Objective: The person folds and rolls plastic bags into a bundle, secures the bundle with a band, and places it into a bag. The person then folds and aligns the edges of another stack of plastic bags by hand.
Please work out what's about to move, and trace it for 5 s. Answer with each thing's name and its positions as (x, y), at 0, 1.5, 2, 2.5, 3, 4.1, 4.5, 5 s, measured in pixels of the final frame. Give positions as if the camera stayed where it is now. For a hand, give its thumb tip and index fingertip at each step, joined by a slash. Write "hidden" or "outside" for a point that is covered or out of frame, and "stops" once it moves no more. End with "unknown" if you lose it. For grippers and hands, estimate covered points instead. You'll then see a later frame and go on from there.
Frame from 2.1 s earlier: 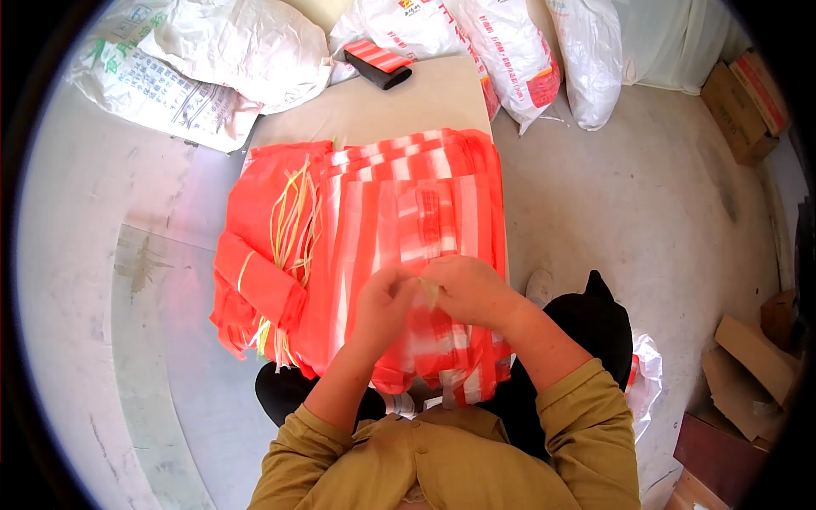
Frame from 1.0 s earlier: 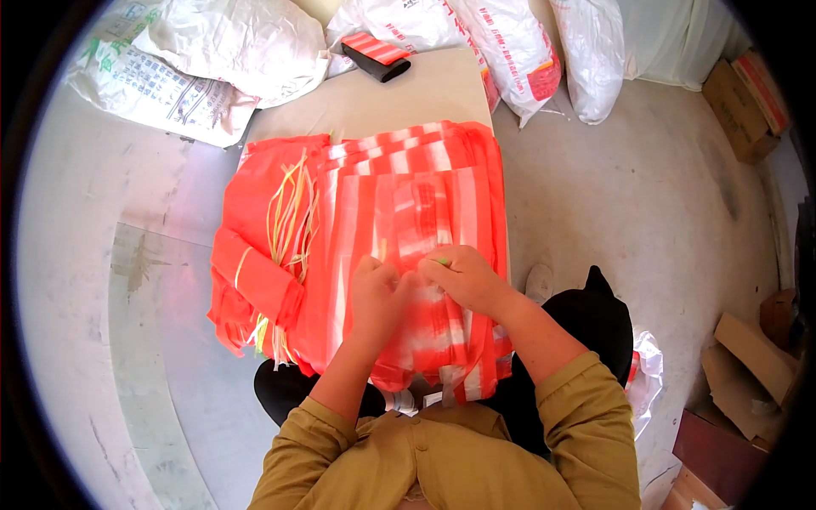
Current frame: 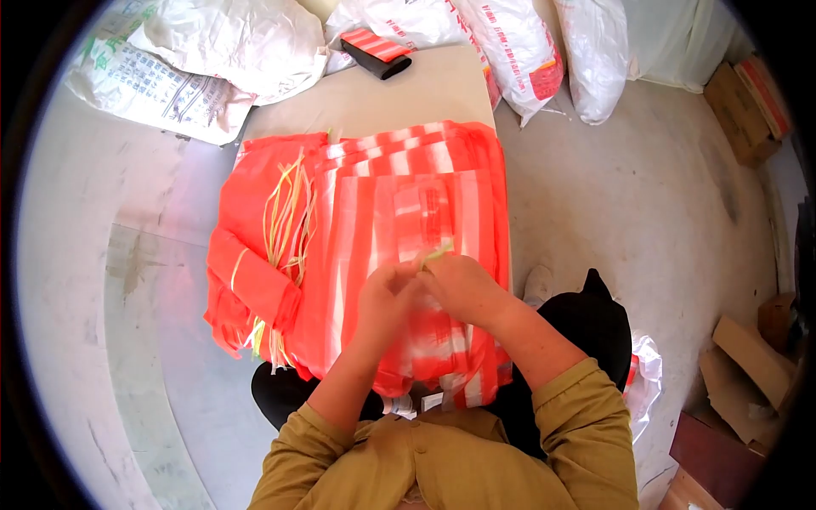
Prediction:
folded bundle of red-and-white striped bags: (430, 300) (430, 286) (423, 282) (411, 294) (413, 304) (433, 369) (432, 366) (644, 417)
yellow tie band: (433, 256) (423, 277) (421, 277) (399, 295) (427, 309) (448, 376) (437, 353) (633, 421)
left hand: (419, 278)/(419, 271) (393, 271)/(389, 267) (415, 290)/(413, 271) (412, 301)/(425, 291) (407, 307)/(427, 307) (422, 368)/(435, 361) (415, 353)/(430, 341) (461, 444)/(484, 403)
right hand: (426, 277)/(426, 270) (442, 280)/(440, 265) (437, 278)/(439, 240) (413, 297)/(399, 276) (416, 268)/(429, 227) (472, 226)/(448, 220) (438, 390)/(430, 358) (627, 437)/(635, 399)

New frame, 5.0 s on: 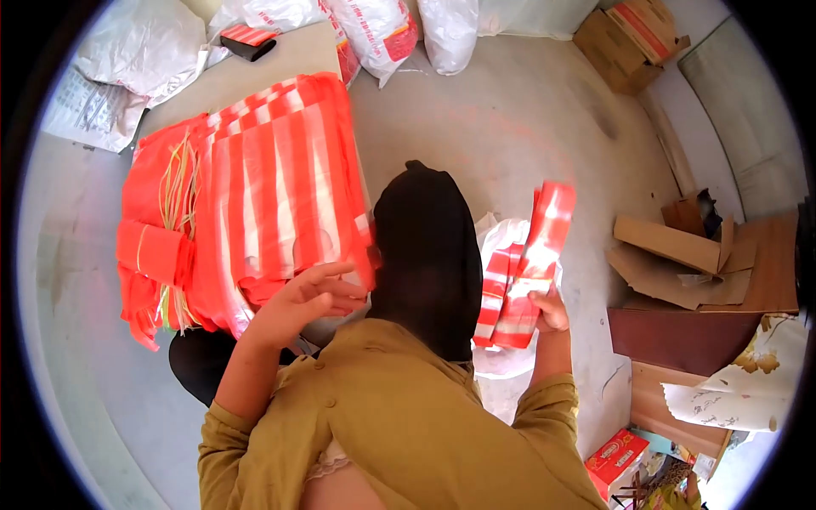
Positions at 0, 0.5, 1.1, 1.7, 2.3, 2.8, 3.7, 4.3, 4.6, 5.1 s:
folded bundle of red-and-white striped bags: (537, 265) (513, 300) (517, 287) (516, 311) hidden hidden hidden hidden hidden hidden
left hand: (332, 298)/(351, 266) (305, 309)/(324, 290) (318, 320)/(327, 319) (313, 324)/(314, 323) (291, 325)/(297, 327) (297, 325)/(301, 329) (295, 326)/(301, 327) (295, 327)/(300, 329) (297, 326)/(303, 327) (306, 323)/(310, 323)
right hand: (532, 296)/(525, 261) (512, 314)/(516, 298) (499, 318)/(511, 297) (519, 239)/(530, 223) (282, 221)/(271, 196) (281, 200)/(271, 176) (257, 217)/(246, 195) (293, 189)/(294, 181) (351, 234)/(350, 227) (350, 258)/(337, 254)

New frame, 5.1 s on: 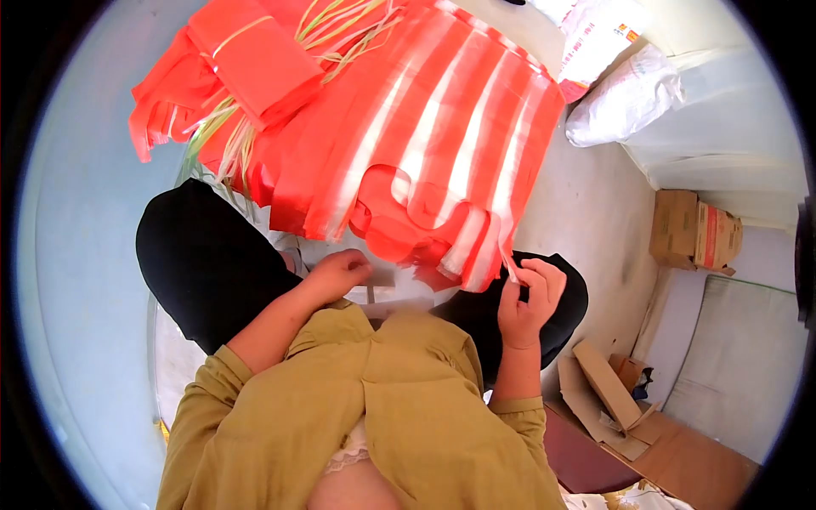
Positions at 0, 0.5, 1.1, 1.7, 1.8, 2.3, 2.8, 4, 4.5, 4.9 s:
left hand: (368, 269)/(365, 269) (366, 268)/(363, 270) (363, 268)/(359, 270) (377, 282)/(373, 283) (380, 289)/(380, 290) (422, 189)/(433, 162) (430, 168)/(445, 159) (436, 161)/(441, 157) (440, 158)/(438, 157) (440, 155)/(438, 155)
right hand: (516, 278)/(519, 272) (486, 269)/(493, 239) (445, 221)/(450, 185) (454, 200)/(452, 189) (466, 190)/(463, 182) (454, 199)/(454, 188) (431, 255)/(436, 231) (549, 189)/(558, 179) (515, 216)/(528, 197) (488, 284)/(479, 271)

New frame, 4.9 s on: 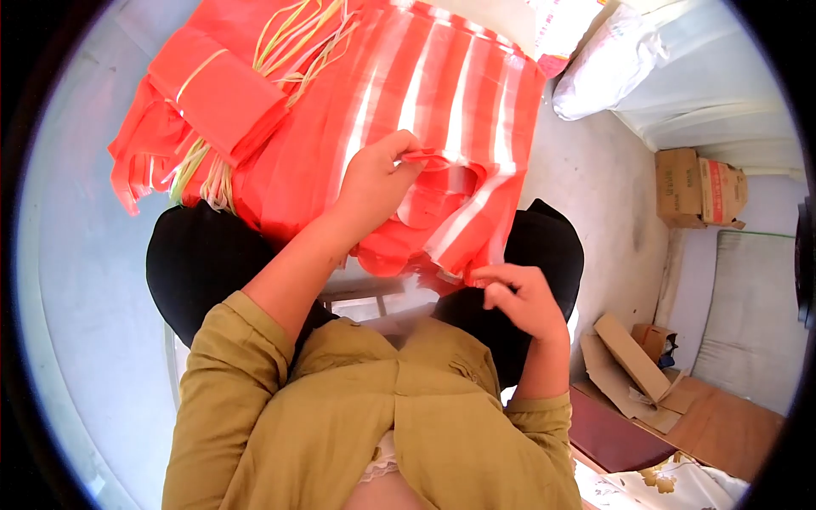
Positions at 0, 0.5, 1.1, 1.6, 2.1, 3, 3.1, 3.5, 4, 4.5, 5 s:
left hand: (419, 162)/(418, 161) (420, 159)/(418, 161) (420, 162)/(419, 160) (417, 170)/(420, 164) (420, 168)/(419, 166) (422, 171)/(418, 167) (420, 169)/(418, 165) (420, 169)/(418, 165) (419, 164)/(419, 163) (421, 165)/(424, 161) (418, 185)/(424, 177)
right hand: (492, 287)/(481, 274) (502, 213)/(514, 188) (521, 214)/(518, 186) (503, 211)/(507, 190) (501, 235)/(498, 216) (511, 231)/(503, 228) (497, 236)/(490, 232) (499, 214)/(493, 208) (519, 173)/(528, 161) (522, 164)/(529, 150) (505, 245)/(501, 227)

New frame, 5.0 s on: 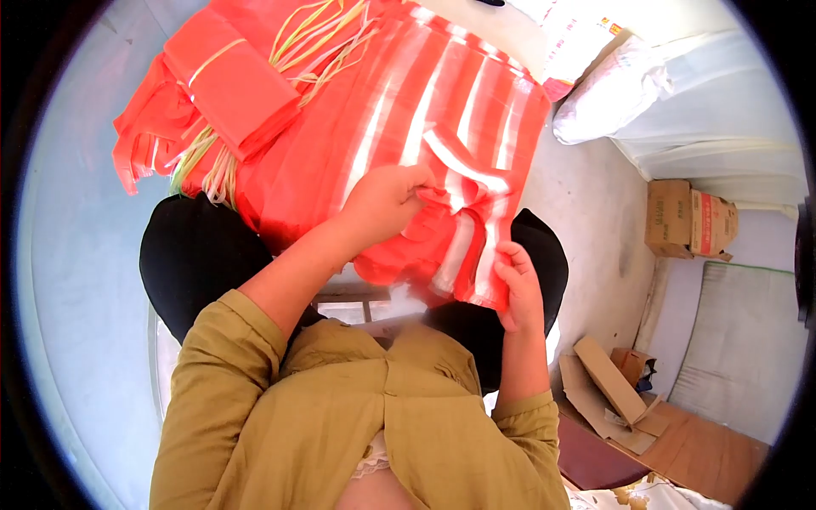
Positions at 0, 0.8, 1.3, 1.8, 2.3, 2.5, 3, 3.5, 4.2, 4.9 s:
left hand: (421, 200)/(427, 192) (413, 222)/(426, 220) (410, 224)/(425, 219) (408, 225)/(428, 213) (415, 210)/(434, 201) (415, 209)/(438, 197) (407, 223)/(431, 216) (406, 225)/(424, 218) (407, 213)/(421, 202) (367, 157)/(370, 150)
right hand: (497, 264)/(495, 246) (502, 212)/(507, 189) (489, 190)/(490, 160) (508, 245)/(521, 220) (530, 205)/(534, 191) (530, 196)/(532, 185) (492, 288)/(511, 254) (480, 192)/(475, 173) (454, 202)/(447, 184) (441, 210)/(432, 204)

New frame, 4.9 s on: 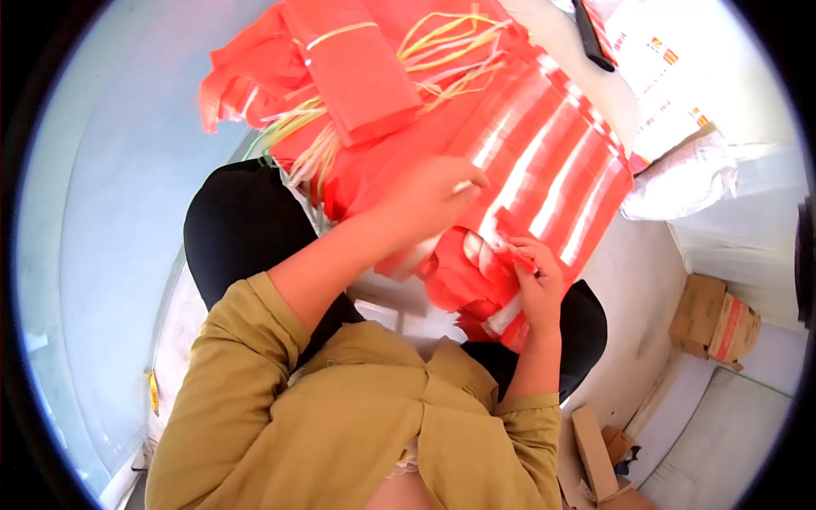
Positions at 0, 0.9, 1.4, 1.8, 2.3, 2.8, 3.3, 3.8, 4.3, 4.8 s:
stack of flat red-and-white striped bags: (529, 191) (518, 182) (518, 183) (513, 184) (514, 184) (508, 184) (503, 183) (525, 176) (538, 176) (536, 176)
left hand: (476, 191)/(478, 183) (439, 172)/(441, 149) (456, 195)/(456, 161) (445, 237)/(451, 228) (451, 256)/(443, 258) (453, 210)/(461, 234) (455, 202)/(465, 237) (476, 216)/(474, 202) (498, 229)/(507, 216) (502, 251)/(513, 236)
right hand: (518, 258)/(513, 250) (535, 256)/(529, 242) (536, 254)/(531, 240) (534, 254)/(528, 241) (523, 261)/(518, 248) (437, 308)/(452, 258) (440, 270)/(430, 248) (532, 234)/(547, 207) (528, 246)/(536, 226) (529, 267)/(529, 249)

